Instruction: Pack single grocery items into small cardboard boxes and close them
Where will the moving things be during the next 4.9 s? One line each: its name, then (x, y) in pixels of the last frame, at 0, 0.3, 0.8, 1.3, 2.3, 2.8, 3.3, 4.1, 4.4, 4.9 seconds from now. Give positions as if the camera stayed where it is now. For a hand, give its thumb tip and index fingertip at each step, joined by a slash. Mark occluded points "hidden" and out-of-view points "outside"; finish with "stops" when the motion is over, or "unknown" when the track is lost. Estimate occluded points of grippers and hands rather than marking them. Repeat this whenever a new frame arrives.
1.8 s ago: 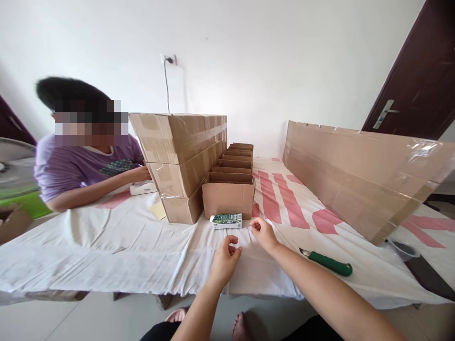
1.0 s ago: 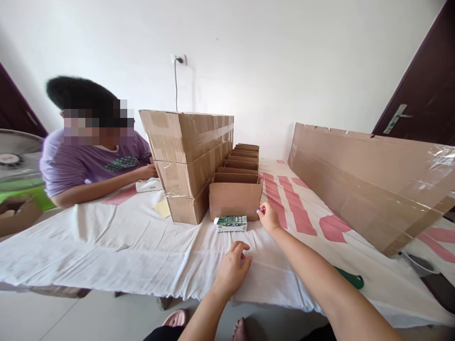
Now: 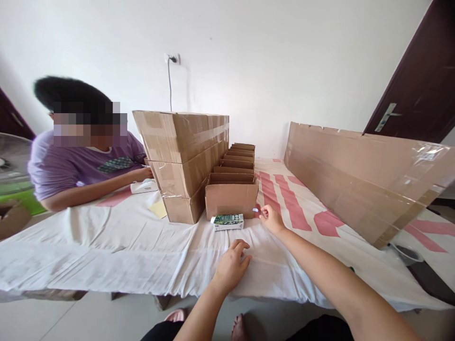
green and white drink carton: (227, 222) (227, 222) (227, 222) (227, 222) (227, 222) (227, 222) (227, 222) (231, 218) (233, 198) (229, 210)
left hand: (246, 256)/(250, 250) (247, 254)/(251, 248) (254, 259)/(256, 256) (255, 260)/(255, 257) (255, 260)/(256, 258) (255, 262)/(258, 259) (224, 232)/(222, 223) (225, 223)/(220, 211) (227, 213)/(217, 196) (226, 217)/(214, 203)
right hand: (261, 216)/(260, 213) (284, 236)/(281, 236) (344, 293)/(327, 285) (351, 295)/(347, 298) (386, 330)/(379, 333) unknown

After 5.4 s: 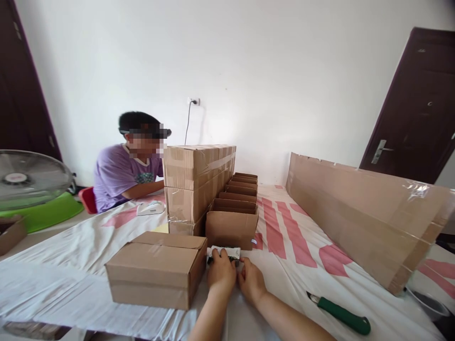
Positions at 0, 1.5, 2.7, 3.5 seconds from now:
green and white drink carton: (226, 254) (230, 231) stops
left hand: (230, 261)/(225, 251) (236, 250)/(235, 240) (237, 263)/(235, 254) unknown
right hand: (241, 274)/(238, 261) (238, 276)/(237, 269) outside outside/(379, 329)

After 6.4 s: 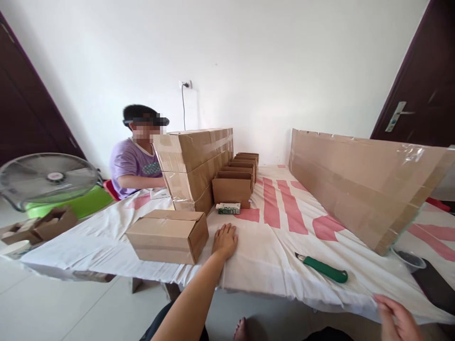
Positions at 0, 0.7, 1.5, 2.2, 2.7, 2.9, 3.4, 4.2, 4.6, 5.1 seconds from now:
small taped cardboard box: (168, 236) (168, 236) (215, 236) (257, 236) (271, 257) stops
green utility knife: (323, 268) (309, 262) (309, 263) (305, 262) (307, 264) (304, 239) (193, 232) (192, 237) (282, 241) (263, 257)
left hand: (237, 237)/(235, 228) (217, 300)/(226, 280) (188, 228)/(187, 223) (220, 229)/(223, 210) (223, 244)/(231, 227) (224, 244)/(233, 237) (223, 245)/(231, 230) stops

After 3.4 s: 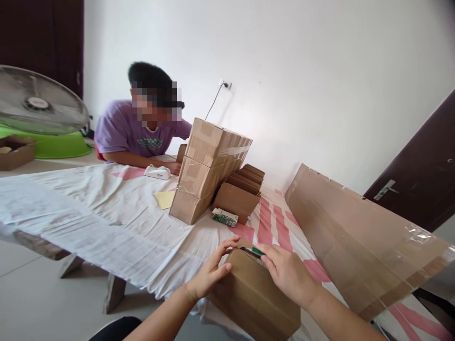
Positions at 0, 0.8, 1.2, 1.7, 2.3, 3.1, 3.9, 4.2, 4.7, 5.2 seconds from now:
green utility knife: (256, 252) (296, 271) (323, 289) (320, 308) (320, 308) (320, 308) hidden hidden hidden hidden
right hand: (265, 256)/(254, 247) (294, 278)/(282, 275) (322, 296)/(313, 286) (305, 280)/(300, 275) (265, 271)/(259, 264) (265, 267)/(260, 266) (263, 257)/(262, 262) (271, 249)/(272, 255) (260, 274)/(257, 261) (260, 265)/(258, 266)

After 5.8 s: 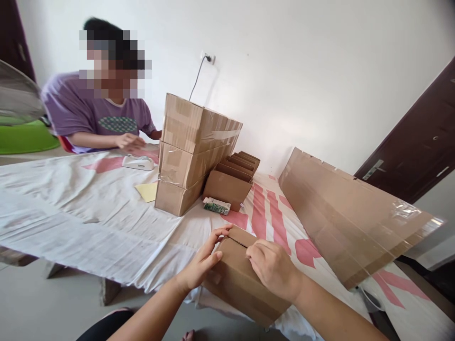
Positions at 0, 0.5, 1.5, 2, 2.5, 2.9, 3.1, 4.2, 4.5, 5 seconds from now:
right hand: (257, 254)/(251, 264) (268, 240)/(271, 241) (277, 251)/(274, 254) (267, 248)/(263, 240) (268, 248)/(263, 236) (266, 247)/(263, 238) (266, 246)/(263, 238) (267, 247)/(259, 246) (267, 250)/(259, 246) (264, 240)/(267, 236)

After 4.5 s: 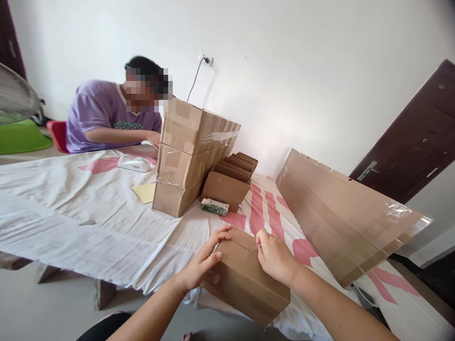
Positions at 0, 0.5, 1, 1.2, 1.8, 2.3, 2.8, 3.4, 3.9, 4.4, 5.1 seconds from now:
right hand: (265, 249)/(257, 246) (263, 239)/(265, 236) (262, 242)/(263, 239) (264, 248)/(262, 244) (261, 245)/(257, 238) (259, 243)/(260, 239) (264, 238)/(267, 236) (259, 240)/(261, 239) (267, 250)/(260, 246) (263, 255)/(261, 247) (262, 260)/(262, 256)

